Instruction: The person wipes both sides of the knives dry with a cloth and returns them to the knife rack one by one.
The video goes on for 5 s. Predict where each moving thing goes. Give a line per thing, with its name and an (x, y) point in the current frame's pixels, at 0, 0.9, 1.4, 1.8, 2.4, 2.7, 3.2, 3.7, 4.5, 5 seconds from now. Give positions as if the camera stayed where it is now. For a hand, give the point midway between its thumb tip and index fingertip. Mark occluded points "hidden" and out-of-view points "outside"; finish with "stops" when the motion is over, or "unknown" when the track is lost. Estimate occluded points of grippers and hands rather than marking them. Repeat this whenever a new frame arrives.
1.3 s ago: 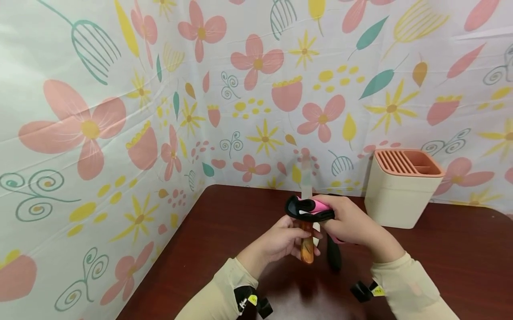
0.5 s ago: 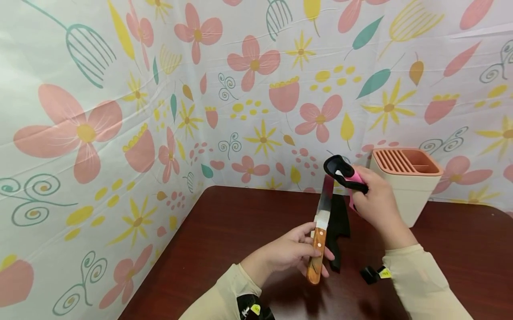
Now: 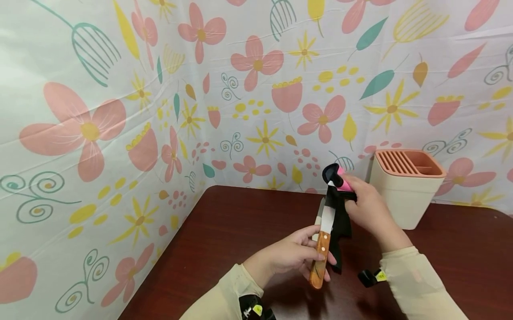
wooden-handled knife: (325, 229) (312, 221) (311, 221) (312, 226) (322, 224) (330, 231) (328, 232) (320, 227) (310, 224) (308, 224)
pink and black cloth: (341, 185) (319, 203) (320, 210) (322, 214) (356, 190) (355, 181) (344, 187) (333, 193) (318, 211) (317, 212)
left hand: (339, 242) (328, 227) (326, 226) (329, 230) (336, 238) (342, 244) (341, 246) (336, 239) (326, 230) (324, 227)
right hand: (352, 188) (331, 207) (331, 216) (333, 220) (364, 188) (364, 182) (355, 190) (344, 195) (327, 213) (326, 215)

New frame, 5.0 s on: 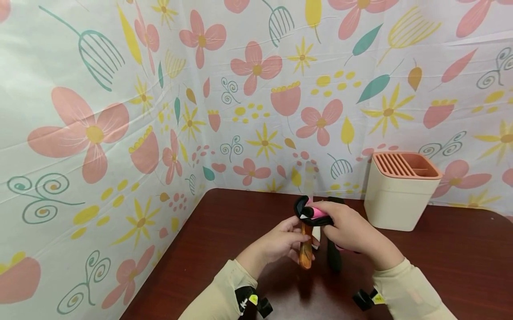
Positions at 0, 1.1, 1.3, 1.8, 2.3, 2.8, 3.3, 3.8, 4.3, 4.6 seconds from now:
wooden-handled knife: (307, 225) (296, 198) (295, 198) (292, 203) (291, 202) (290, 202) (291, 201) (296, 192) (295, 192) (294, 196)
pink and black cloth: (316, 213) (306, 215) (307, 217) (305, 228) (305, 236) (307, 242) (316, 244) (313, 211) (308, 216) (308, 219)
left hand: (322, 228) (309, 215) (309, 213) (307, 210) (302, 205) (302, 207) (301, 204) (307, 208) stops
right hand: (324, 216) (316, 215) (317, 217) (315, 230) (313, 239) (319, 246) (315, 241) (320, 208) (311, 214) (312, 217)

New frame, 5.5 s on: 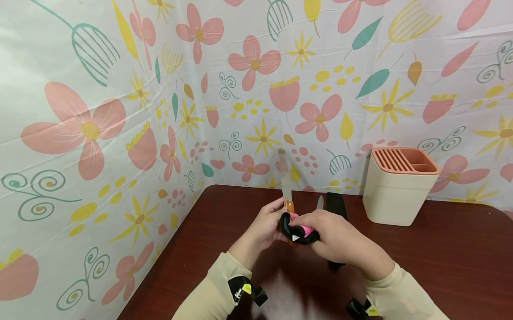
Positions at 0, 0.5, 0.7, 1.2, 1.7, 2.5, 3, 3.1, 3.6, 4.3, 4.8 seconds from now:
wooden-handled knife: (289, 198) (287, 198) (287, 197) (292, 198) (296, 188) (293, 195) (288, 197) stops
pink and black cloth: (302, 231) (303, 237) (305, 238) (328, 221) (312, 212) (307, 220) (301, 229) (301, 229) (301, 234) (303, 240) (304, 244)
right hand: (311, 231) (312, 239) (312, 242) (319, 216) (316, 209) (312, 218) (310, 226) (310, 226) (311, 233) (311, 241) (310, 244)

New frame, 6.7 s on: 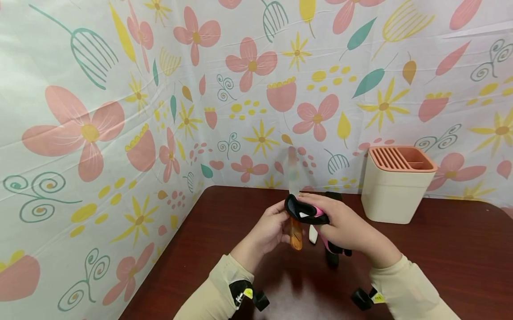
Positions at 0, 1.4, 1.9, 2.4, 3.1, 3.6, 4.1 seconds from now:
wooden-handled knife: (294, 193) (286, 197) (284, 196) (281, 194) (279, 192) (283, 193) (288, 189)
pink and black cloth: (313, 212) (306, 232) (306, 237) (370, 243) (430, 257) (444, 264) (431, 261)
left hand: (305, 204) (296, 200) (294, 199) (293, 197) (297, 203) stops
right hand: (314, 208) (311, 230) (312, 235) (372, 241) (439, 253) (429, 264) (424, 257)

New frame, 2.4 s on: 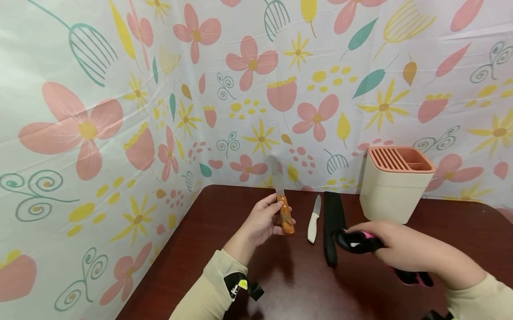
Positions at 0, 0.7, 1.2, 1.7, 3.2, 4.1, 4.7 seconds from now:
wooden-handled knife: (281, 194) (279, 192) (283, 193) (288, 189) (295, 166) (355, 106) (375, 113)
pink and black cloth: (370, 244) (429, 258) (442, 265) (431, 262) stops
left hand: (292, 197) (296, 202) (297, 202) (294, 201) (287, 141) (360, 72) (385, 77)
right hand: (371, 242) (437, 253) (427, 264) (422, 257) (410, 178) stops

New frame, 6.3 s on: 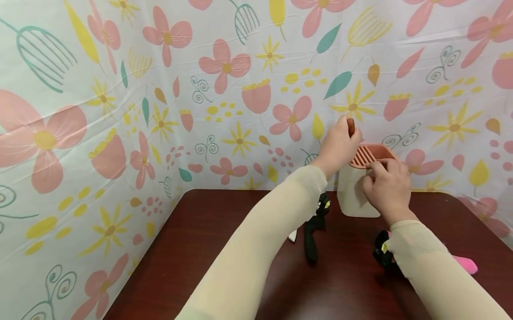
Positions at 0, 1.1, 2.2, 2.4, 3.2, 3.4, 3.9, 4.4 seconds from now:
wooden-handled knife: (351, 130) (356, 136) (357, 132) (358, 132) (358, 131) (357, 134) (359, 137) (358, 140)
left hand: (363, 129) (368, 134) (369, 131) (369, 131) (368, 131) (369, 134) (371, 137) (372, 138)

